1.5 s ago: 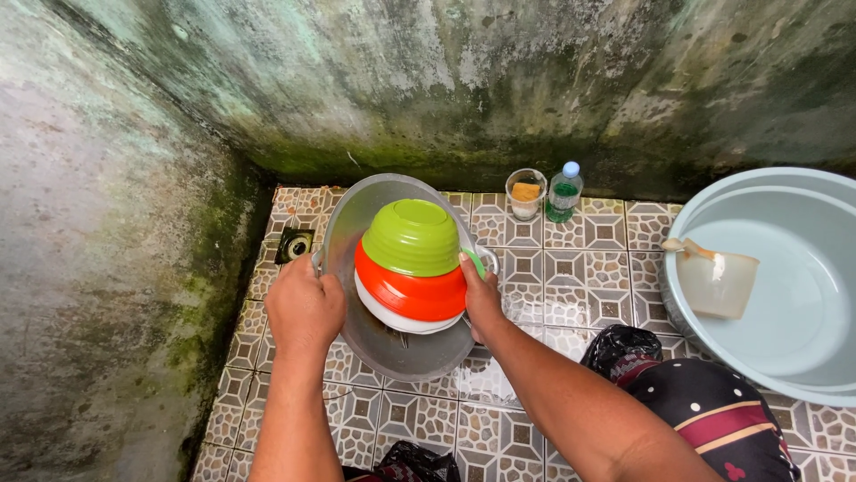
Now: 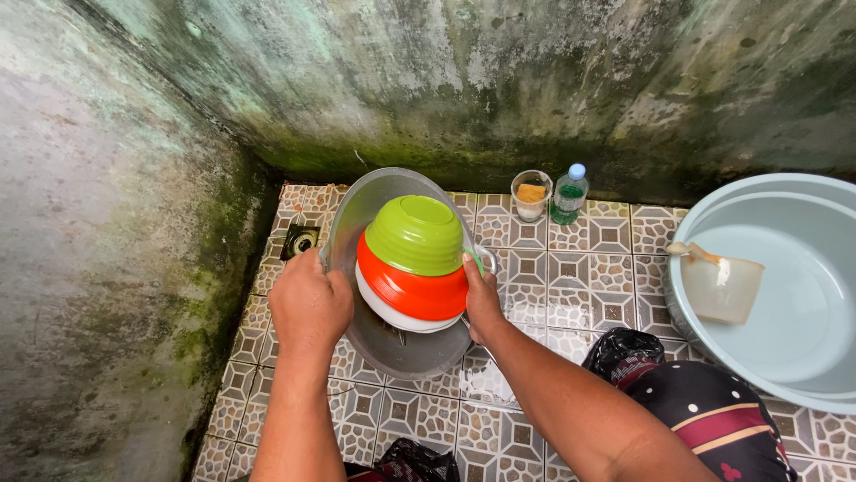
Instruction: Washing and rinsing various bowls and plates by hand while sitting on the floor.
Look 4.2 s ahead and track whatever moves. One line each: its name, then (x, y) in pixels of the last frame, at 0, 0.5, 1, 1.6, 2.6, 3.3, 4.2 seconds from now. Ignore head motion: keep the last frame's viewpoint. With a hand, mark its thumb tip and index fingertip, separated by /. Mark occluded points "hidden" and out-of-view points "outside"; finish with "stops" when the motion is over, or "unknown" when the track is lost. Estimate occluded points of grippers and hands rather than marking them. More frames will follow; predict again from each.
right hand: (468, 256)/(470, 267) (466, 256)/(469, 267) (466, 254)/(466, 262) (467, 254)/(470, 265) (466, 253)/(466, 262) (466, 253)/(465, 262) (466, 252)/(449, 259)

